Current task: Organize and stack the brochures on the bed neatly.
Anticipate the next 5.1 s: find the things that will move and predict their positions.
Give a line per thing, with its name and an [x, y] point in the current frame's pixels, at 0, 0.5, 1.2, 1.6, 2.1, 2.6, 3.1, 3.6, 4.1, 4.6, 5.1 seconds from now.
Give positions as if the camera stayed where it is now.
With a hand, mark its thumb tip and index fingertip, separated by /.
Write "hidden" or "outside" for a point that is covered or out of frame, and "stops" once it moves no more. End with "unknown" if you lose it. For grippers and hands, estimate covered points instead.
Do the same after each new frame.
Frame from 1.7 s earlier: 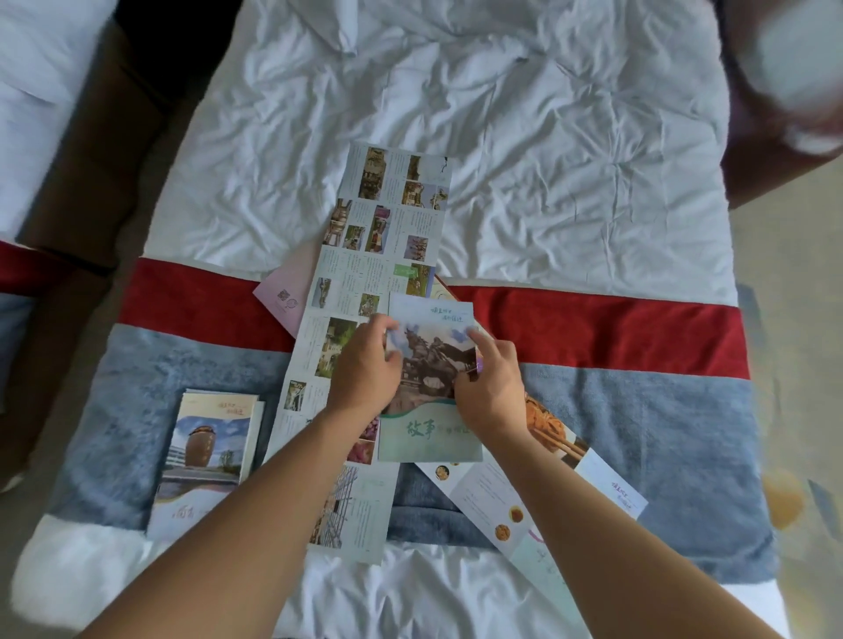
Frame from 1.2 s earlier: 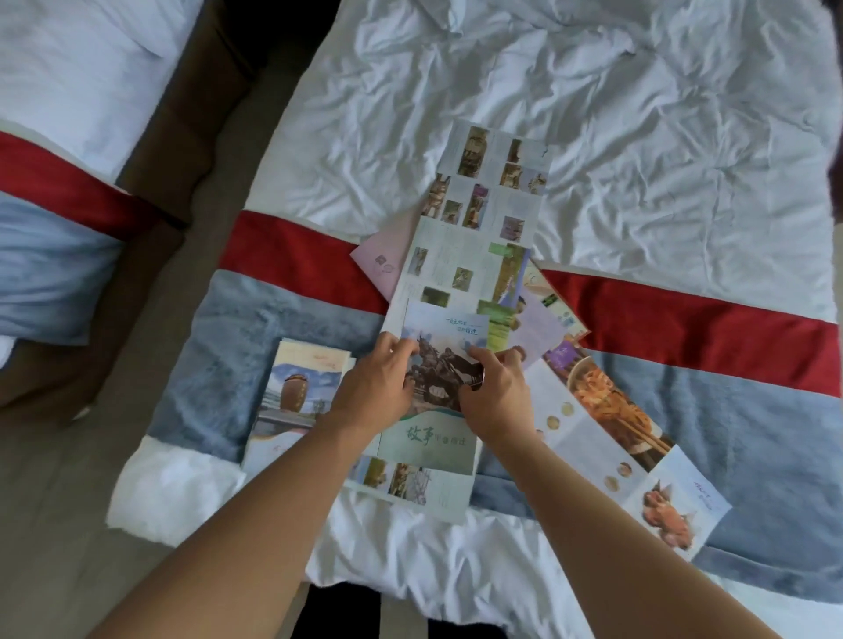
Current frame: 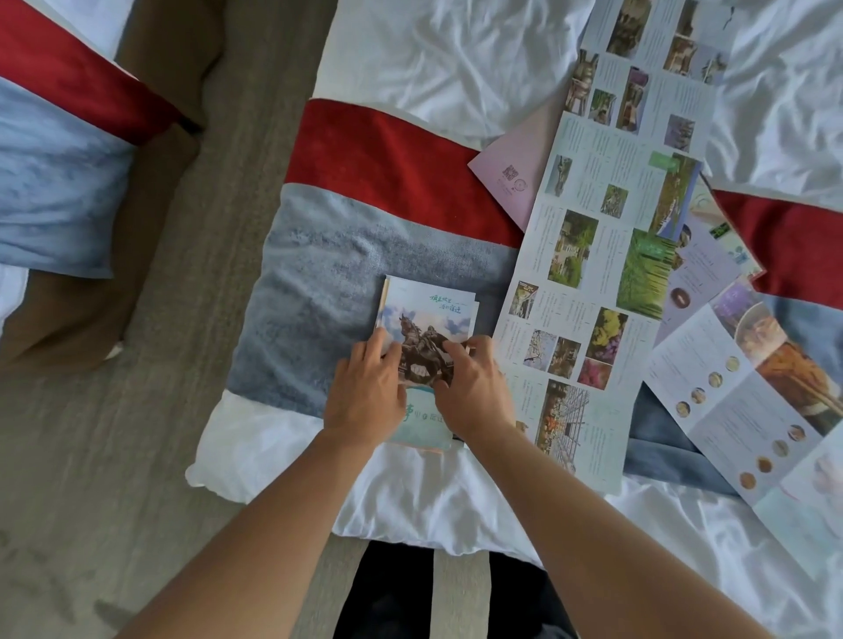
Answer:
green brochure with horse statue cover: [424, 360] [423, 360] [398, 352] stops
long fold-out brochure with blossom cover: [603, 250] [603, 250] [603, 250] [603, 250] [613, 247] [618, 231] [622, 201] [615, 194] [616, 186] [613, 198] [615, 201]
left hand: [398, 386]/[395, 347] [392, 388]/[394, 344] [487, 371]/[476, 347] [491, 368]/[471, 349] [516, 330]/[491, 346] [532, 324]/[562, 311] [506, 302]/[505, 312] [519, 303]/[488, 261] [512, 276]/[518, 219] [531, 286]/[524, 236] [524, 276]/[537, 259]
right hand: [439, 382]/[448, 350] [448, 380]/[447, 352] [593, 392]/[621, 346] [622, 385]/[653, 346] [657, 355]/[668, 318] [660, 341]/[654, 298] [683, 305]/[672, 304] [656, 321]/[669, 294] [664, 296]/[649, 290] [637, 319]/[657, 279] [658, 327]/[648, 299]

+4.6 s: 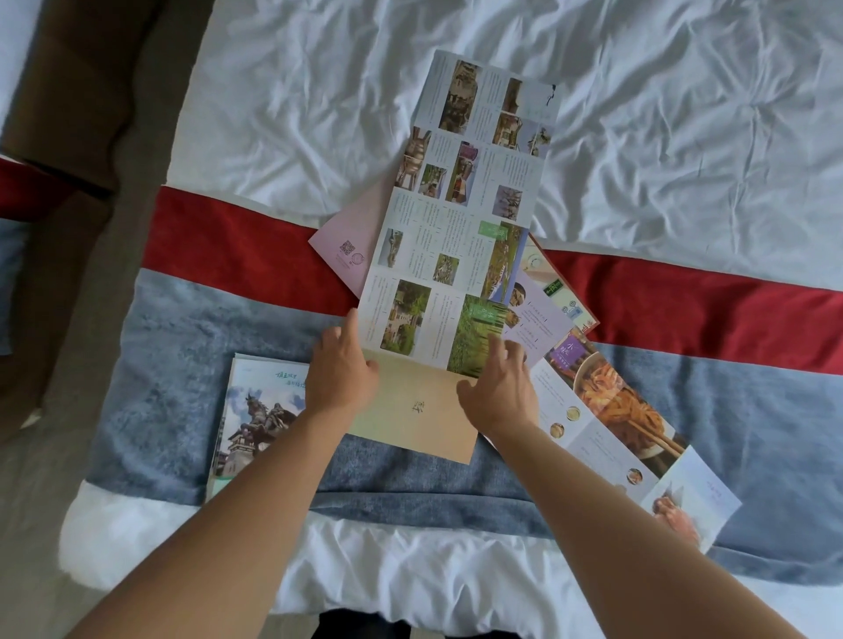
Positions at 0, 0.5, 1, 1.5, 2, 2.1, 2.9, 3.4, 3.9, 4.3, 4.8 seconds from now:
long fold-out brochure with blossom cover: [448, 266] [447, 271] [433, 319] [441, 300] [437, 305] [428, 314] [417, 338] [417, 331] [455, 317] [456, 344] [374, 414]
left hand: [365, 361]/[357, 313] [350, 355]/[364, 337] [367, 357]/[368, 352] [378, 358]/[379, 310] [375, 349]/[382, 316] [376, 348]/[373, 331] [372, 328]/[364, 311] [374, 320]/[372, 287] [404, 333]/[407, 323] [430, 394]/[424, 389] [330, 448]/[313, 390]
right hand: [470, 385]/[491, 342] [488, 392]/[484, 362] [488, 384]/[493, 399] [470, 371]/[478, 328] [444, 374]/[465, 321] [445, 371]/[461, 329] [461, 342]/[467, 299] [455, 341]/[459, 289] [434, 305]/[461, 307] [491, 376]/[499, 351] [399, 441]/[412, 374]

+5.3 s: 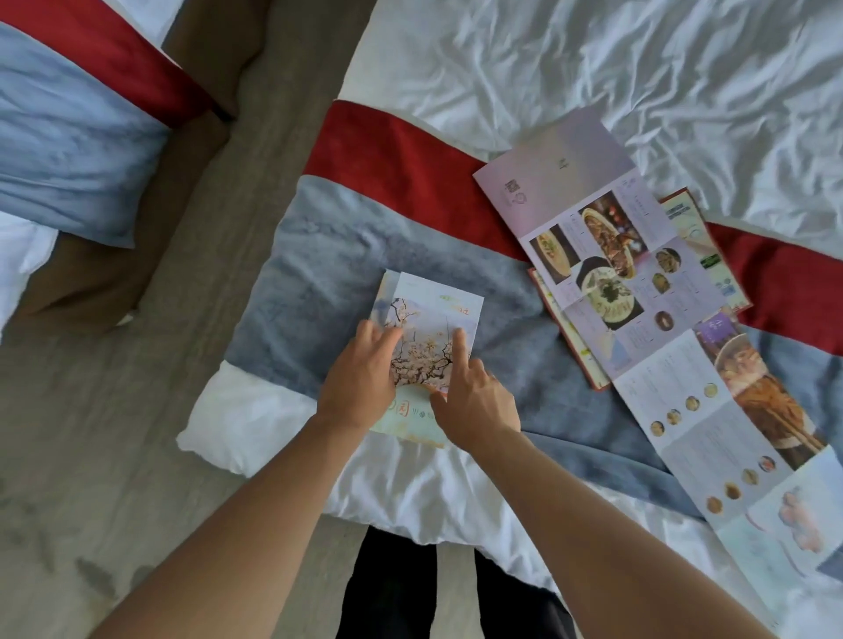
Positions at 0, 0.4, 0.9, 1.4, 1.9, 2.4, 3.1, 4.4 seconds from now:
long fold-out brochure with blossom cover: [421, 358] [414, 358] [414, 359] [379, 347] stops
lilac food brochure with crab cover: [645, 343] [645, 343] [645, 343] [645, 343] [642, 347] [656, 348] [678, 375] [648, 390]
left hand: [380, 367]/[399, 336] [367, 365]/[386, 332] [385, 360]/[388, 332] [503, 299]/[500, 275] [538, 250]/[528, 200] [553, 242]/[549, 225] [621, 344]/[628, 332] [680, 375]/[639, 287]
right hand: [437, 386]/[464, 324] [415, 381]/[446, 323] [427, 370]/[443, 324] [553, 339]/[562, 309] [571, 312]/[591, 272] [577, 318]/[591, 278] [671, 385]/[699, 348] [701, 442]/[724, 395]

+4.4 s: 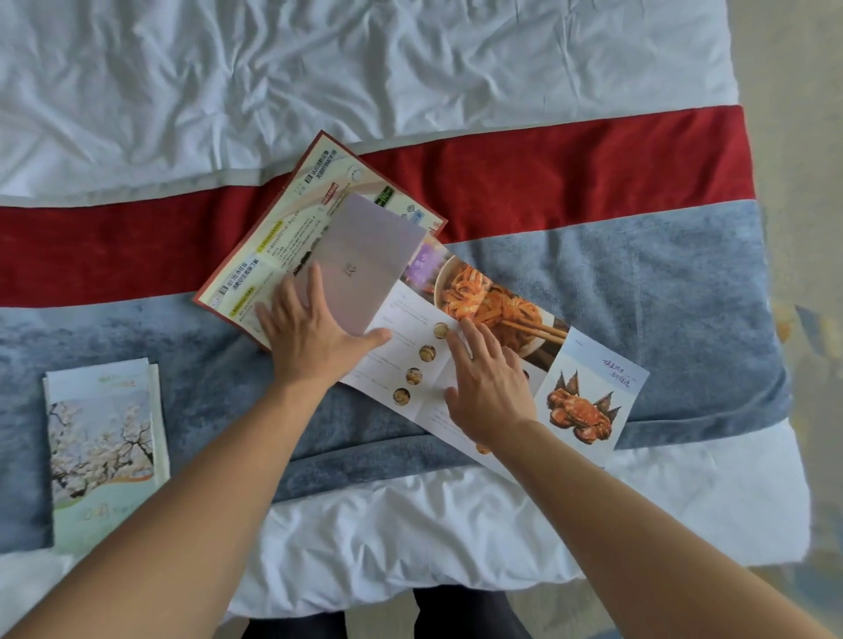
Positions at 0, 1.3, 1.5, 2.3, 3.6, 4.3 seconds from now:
lilac food brochure with crab cover: [441, 336] [532, 376] [530, 378] [399, 328] [103, 450] [103, 448]
left hand: [390, 333]/[309, 262] [548, 424]/[486, 334] [543, 416]/[486, 331] [378, 365]/[374, 335] [64, 486]/[54, 437] [79, 484]/[91, 447]
right hand: [450, 385]/[455, 326] [579, 411]/[612, 388] [566, 395]/[576, 380] [404, 343]/[428, 300] [128, 472]/[115, 413] [133, 470]/[120, 452]

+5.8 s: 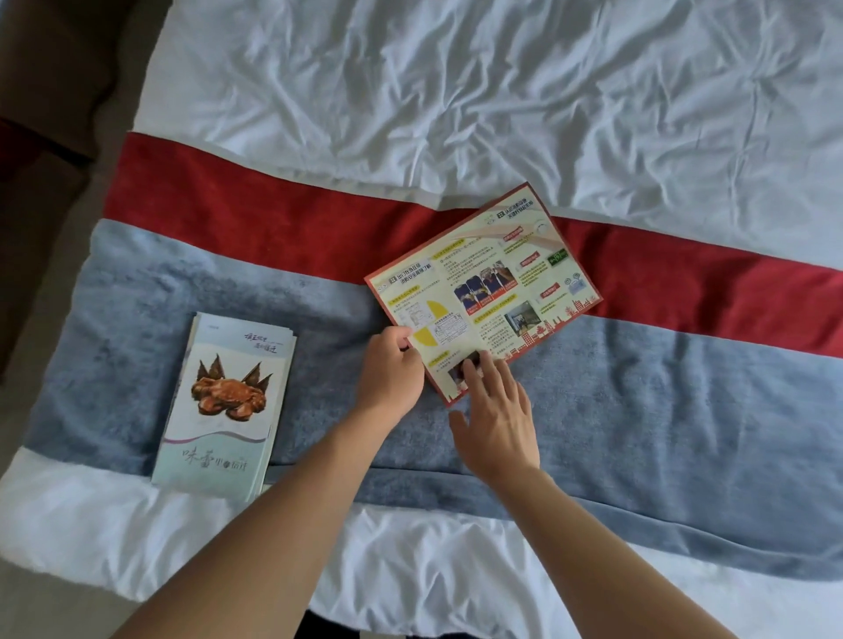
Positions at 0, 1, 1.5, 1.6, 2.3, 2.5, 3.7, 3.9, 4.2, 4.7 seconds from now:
red safety leaflet: [483, 290] [468, 331] [466, 342] [454, 352] [455, 372] [441, 387] [232, 401] [226, 403] [235, 399] [235, 399]
left hand: [408, 346]/[409, 329] [429, 344]/[413, 341] [438, 368]/[441, 366] [436, 373]/[439, 370] [424, 368]/[400, 333] [409, 381]/[411, 345] [201, 426]/[219, 385] [205, 424]/[218, 373] [228, 418]/[227, 366] [225, 425]/[231, 365]
right hand: [453, 408]/[471, 357] [501, 383]/[498, 376] [499, 387]/[532, 350] [490, 385]/[526, 347] [482, 399]/[491, 355] [461, 415]/[473, 352] [241, 429]/[259, 376] [231, 425]/[251, 371] [233, 420]/[244, 363] [237, 421]/[251, 362]

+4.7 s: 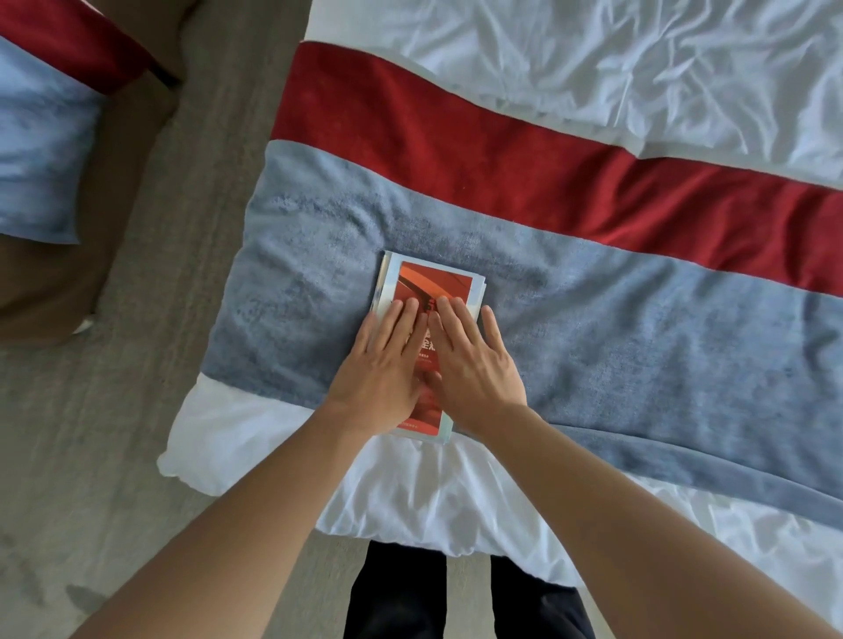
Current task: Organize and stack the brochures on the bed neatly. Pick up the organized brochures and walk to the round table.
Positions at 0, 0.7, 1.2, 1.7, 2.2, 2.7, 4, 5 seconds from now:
red safety leaflet: [424, 345] [425, 347] [420, 348] [421, 351] [453, 336] [491, 305] [520, 283] hidden
stack of folded brochures: [421, 347] [421, 347] [419, 350] [419, 353] [452, 338] [493, 298] [519, 288] hidden
left hand: [419, 371]/[419, 310] [419, 406]/[419, 318] [403, 345]/[370, 311] [397, 344]/[372, 316] [431, 329]/[399, 298] [460, 312]/[429, 283] [495, 268]/[491, 203] unknown
right hand: [428, 368]/[438, 309] [429, 374]/[450, 287] [440, 360]/[487, 309] [449, 369]/[477, 318] [489, 361]/[531, 281] [530, 332]/[545, 316] [552, 299]/[576, 210] unknown

